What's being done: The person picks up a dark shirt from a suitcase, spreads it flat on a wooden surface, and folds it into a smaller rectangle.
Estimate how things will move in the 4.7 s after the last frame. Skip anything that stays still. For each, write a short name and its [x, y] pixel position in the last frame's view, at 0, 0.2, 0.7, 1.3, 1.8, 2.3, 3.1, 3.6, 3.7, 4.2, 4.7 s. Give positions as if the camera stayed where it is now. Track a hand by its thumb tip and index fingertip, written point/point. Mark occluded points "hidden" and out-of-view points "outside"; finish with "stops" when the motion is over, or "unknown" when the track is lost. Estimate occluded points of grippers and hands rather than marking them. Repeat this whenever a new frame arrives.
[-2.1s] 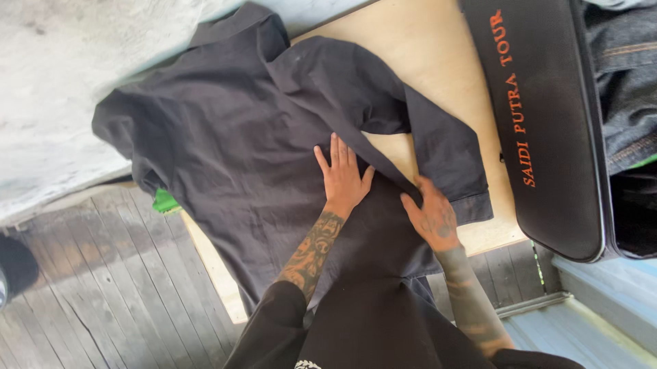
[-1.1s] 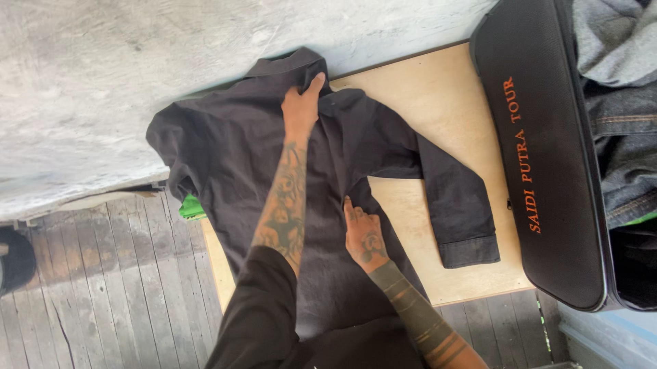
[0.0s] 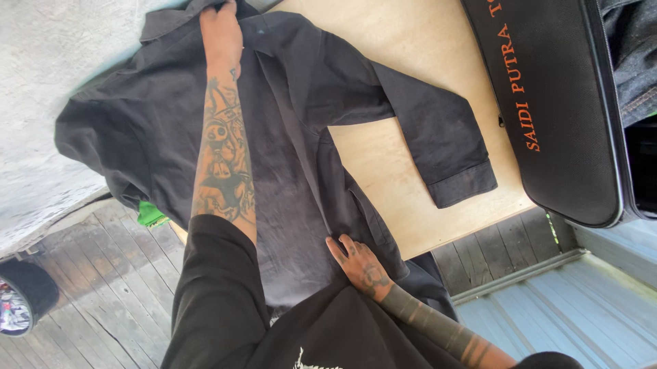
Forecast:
dark long-sleeved shirt: [277, 149] [275, 147] [275, 152] [262, 171] [261, 188] [252, 201] [251, 192] [216, 212] [216, 208] [239, 187] [273, 163]
left hand: outside/[231, 3] [237, 9]/[230, 5] [223, 14]/[225, 12] [342, 211]/[313, 199] [325, 213]/[319, 207] [307, 216]/[296, 205] [223, 186]/[227, 174] [104, 268]/[109, 237] [100, 274]/[103, 244] [181, 134]/[155, 111] outside
right hand: [349, 260]/[332, 239] [354, 264]/[334, 249] [343, 283]/[333, 274] [366, 108]/[381, 53] [311, 14]/[312, 25] [191, 166]/[179, 127] [308, 116]/[295, 91] [125, 267]/[99, 247] [201, 200]/[189, 180] [317, 169]/[334, 140] [354, 169]/[362, 175]

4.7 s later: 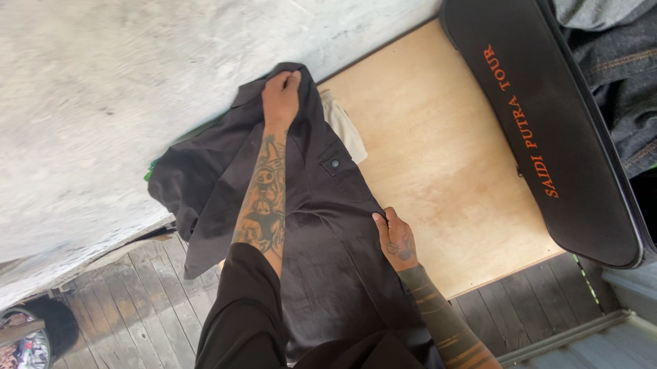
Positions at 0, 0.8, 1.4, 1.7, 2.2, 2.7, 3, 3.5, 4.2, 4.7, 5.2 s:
dark long-sleeved shirt: [303, 210] [310, 201] [305, 198] [302, 208] [291, 225] [294, 234] [293, 239] [278, 254] [284, 261] [302, 237] [304, 233]
left hand: [295, 71]/[294, 79] [303, 87]/[286, 71] [288, 82]/[276, 75] [272, 121]/[257, 104] [251, 180]/[241, 181] [221, 247]/[214, 250] [223, 290]/[214, 266] [183, 273]/[187, 275] [222, 283]/[231, 258] [277, 206]/[260, 189] [289, 191]/[279, 171]
right hand: [375, 214]/[382, 221] [405, 256]/[422, 232] [431, 283]/[443, 272] [433, 283]/[445, 267] [436, 289]/[447, 272] [439, 291]/[451, 276] [436, 292]/[449, 276] [401, 306]/[414, 281] [282, 334]/[276, 298] [374, 319]/[348, 324] [349, 329]/[374, 285]

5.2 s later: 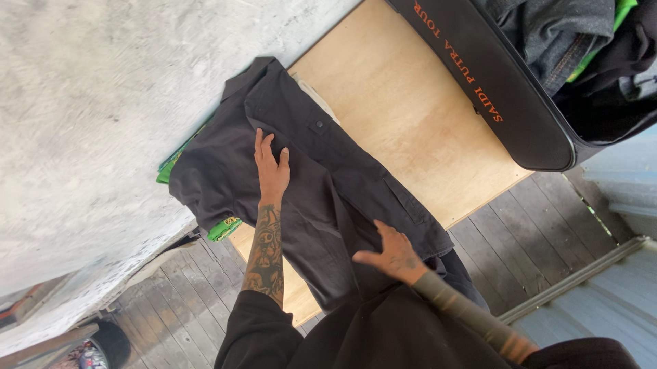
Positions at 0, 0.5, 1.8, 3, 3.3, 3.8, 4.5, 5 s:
dark long-sleeved shirt: [305, 184] [301, 189] [297, 187] [292, 193] [290, 196] [278, 189] [291, 179] [314, 190]
left hand: [285, 152]/[273, 136] [282, 147]/[275, 133] [271, 84]/[266, 73] [264, 95]/[270, 91] [264, 99]/[268, 92] [258, 93]/[258, 87] [327, 130]/[311, 107] [299, 104]/[283, 88]
right hand: [358, 257]/[377, 222] [381, 231]/[379, 215] [408, 224]/[419, 221] [414, 226]/[421, 230] [416, 225]/[423, 229] [422, 220]/[432, 218] [377, 229]/[375, 203] [396, 242]/[390, 214]

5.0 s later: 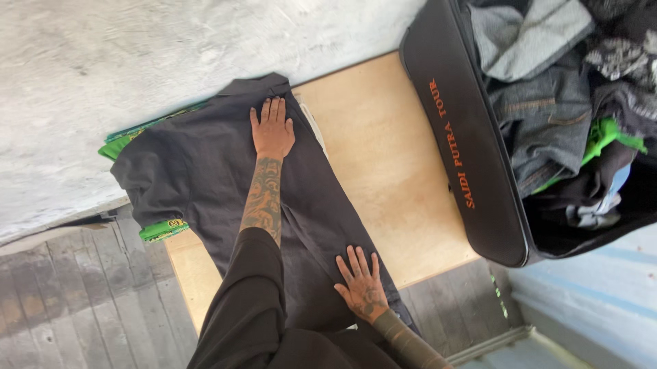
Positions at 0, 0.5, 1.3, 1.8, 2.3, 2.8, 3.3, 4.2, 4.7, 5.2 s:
dark long-sleeved shirt: [272, 200] [272, 200] [292, 168] [283, 182] [288, 181] [306, 172] [306, 178] [310, 200] [310, 206] [314, 206]
left hand: [291, 121]/[281, 100] [240, 269]/[217, 258] [247, 334]/[233, 328] [249, 340]/[238, 331] [295, 319]/[279, 288] [319, 323]/[309, 284] [344, 312]/[333, 276] [252, 156]/[230, 136] [254, 156]/[233, 138] [249, 158]/[238, 134]
right hand: [336, 286]/[340, 258] [298, 273]/[297, 250] [151, 237]/[152, 227] [82, 201]/[75, 195] unknown

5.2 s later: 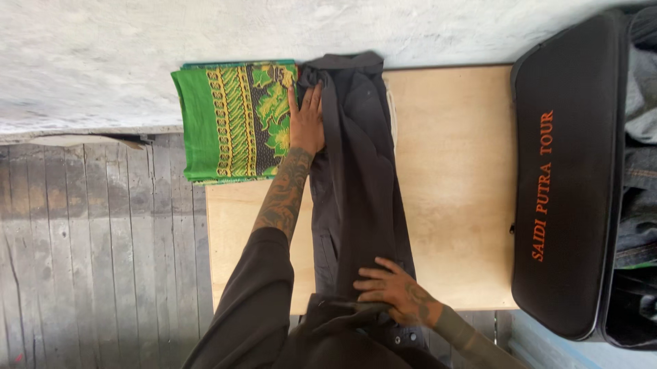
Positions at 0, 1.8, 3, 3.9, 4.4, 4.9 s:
dark long-sleeved shirt: [359, 190] [358, 187] [355, 216] [341, 162] [391, 97] [433, 226]
left hand: [322, 118]/[320, 89] [314, 83]/[289, 71] [315, 270]/[307, 249] [316, 214]/[314, 203] [348, 100]/[349, 75] [385, 274]/[383, 246]
right hand: [385, 303]/[360, 299] [386, 338]/[369, 324] [417, 258]/[401, 240] [371, 203]/[386, 201] [460, 93]/[456, 83] [456, 289]/[464, 282]

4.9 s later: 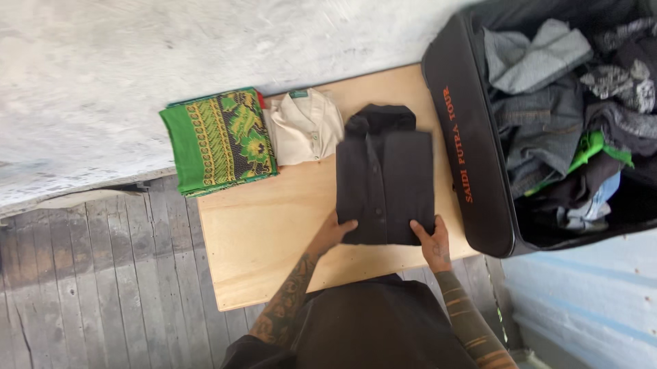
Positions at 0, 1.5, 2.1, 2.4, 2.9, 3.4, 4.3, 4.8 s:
left hand: [355, 222]/[352, 205] [363, 180]/[360, 171] [361, 173]/[357, 166] [364, 178]/[359, 173] [380, 212]/[378, 202] [366, 177]/[395, 188] [358, 166]/[369, 156] [349, 183]/[357, 184]
right hand: [412, 223]/[421, 221] [423, 180]/[425, 172] [401, 175]/[417, 165] [415, 178]/[417, 164] [409, 203]/[421, 157] [441, 252]/[420, 244] [428, 251]/[418, 249] [428, 206]/[426, 191]

